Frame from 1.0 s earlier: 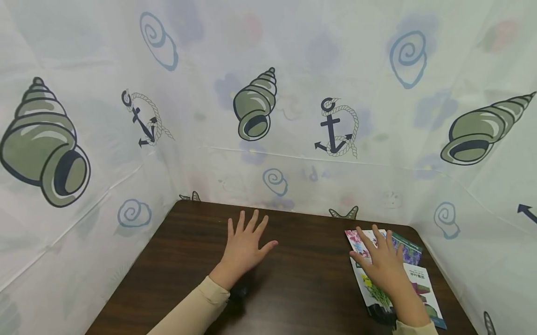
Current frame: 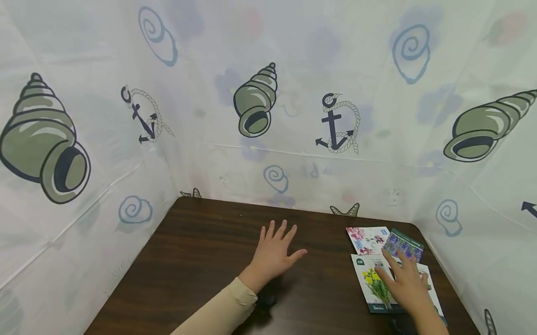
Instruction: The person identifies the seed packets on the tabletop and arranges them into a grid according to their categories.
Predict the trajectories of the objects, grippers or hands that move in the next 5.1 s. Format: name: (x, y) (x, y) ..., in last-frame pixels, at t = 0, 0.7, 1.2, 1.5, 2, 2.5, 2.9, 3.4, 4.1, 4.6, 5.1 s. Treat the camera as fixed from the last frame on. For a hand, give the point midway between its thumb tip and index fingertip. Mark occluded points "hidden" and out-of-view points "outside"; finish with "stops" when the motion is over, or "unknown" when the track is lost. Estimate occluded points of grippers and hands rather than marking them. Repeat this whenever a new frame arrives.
yellow flower seed packet: (376, 283) (376, 283) (376, 283) (376, 283) (376, 283) (376, 280) (375, 280) (371, 282) (352, 279) (342, 274) (325, 261)
left hand: (294, 238) (321, 245) (345, 258) (357, 264) (371, 278) (377, 290) (373, 291) (366, 294) (353, 288) (346, 280) (330, 268)
right hand: (371, 257) (384, 265) (395, 267) (398, 266) (396, 267) (392, 271) stops

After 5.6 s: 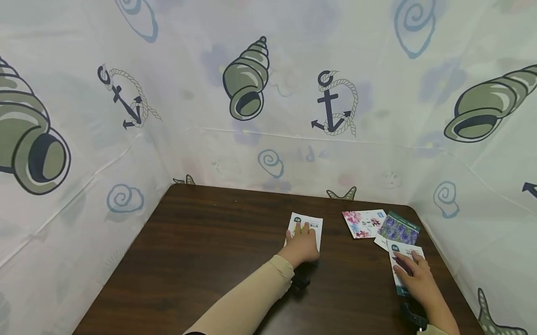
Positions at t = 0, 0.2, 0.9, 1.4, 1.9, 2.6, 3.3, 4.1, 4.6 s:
yellow flower seed packet: (303, 236) (299, 233) (285, 225) (276, 219) (267, 213) stops
magenta flower seed packet: (413, 270) (413, 270) (413, 270) (413, 270) (413, 270) (410, 271) (391, 270) (371, 271) (358, 270)
left hand: (308, 240) (305, 238) (292, 227) (282, 219) (274, 213) stops
right hand: (387, 258) (387, 258) (386, 257) (386, 258) (387, 257) (385, 259) (366, 262) (347, 264) (339, 264)

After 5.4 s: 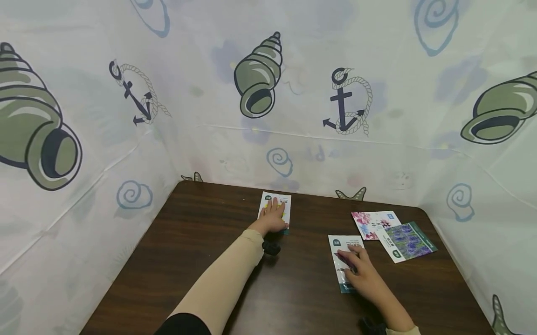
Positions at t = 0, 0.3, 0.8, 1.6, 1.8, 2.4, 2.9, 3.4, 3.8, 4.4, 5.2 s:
magenta flower seed packet: (351, 262) (345, 258) (336, 248) (323, 234) (322, 231) (317, 222) (316, 217) stops
right hand: (333, 259) (327, 254) (319, 245) (307, 232) (305, 228) (302, 220) (301, 215) (300, 212) (298, 212) (304, 211) (342, 213)

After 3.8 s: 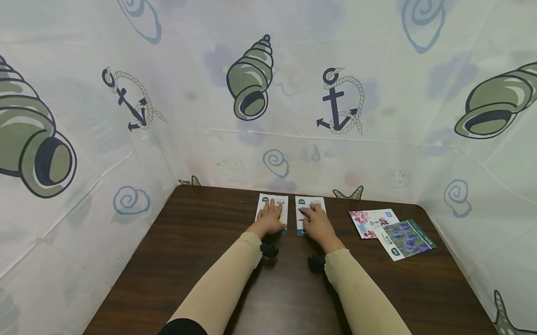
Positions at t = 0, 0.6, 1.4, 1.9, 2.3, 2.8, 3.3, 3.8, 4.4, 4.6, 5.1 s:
lavender seed packet: (404, 239) (404, 239) (404, 239) (404, 239) (404, 239) (404, 239) (404, 241) (406, 243) (407, 246) (408, 248) (410, 252)
right hand: (296, 213) (301, 212) (339, 212) (362, 220) (376, 225) (386, 231) (386, 233) (388, 235) (391, 238) (391, 240) (392, 244)

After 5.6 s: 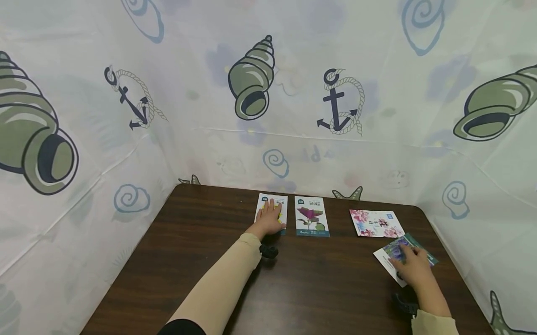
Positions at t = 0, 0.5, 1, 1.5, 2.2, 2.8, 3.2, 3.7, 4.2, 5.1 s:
lavender seed packet: (405, 259) (400, 264) (386, 267) (370, 269) (343, 272) (322, 272) (306, 274) (287, 276) (276, 278) (273, 273)
right hand: (389, 251) (382, 256) (368, 259) (350, 262) (324, 268) (304, 270) (289, 272) (272, 276) (262, 279) (268, 275)

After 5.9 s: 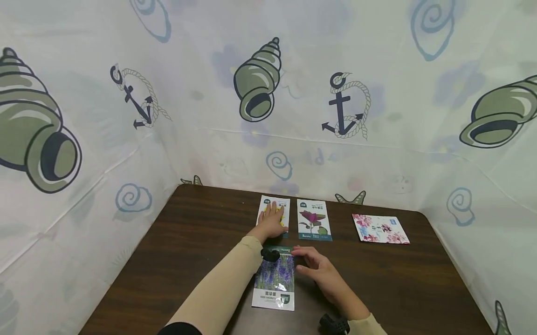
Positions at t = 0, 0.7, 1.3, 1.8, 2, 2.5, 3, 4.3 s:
right hand: (287, 259) (327, 235) (345, 227) (359, 226) (363, 224) (366, 225) (366, 226) (364, 232)

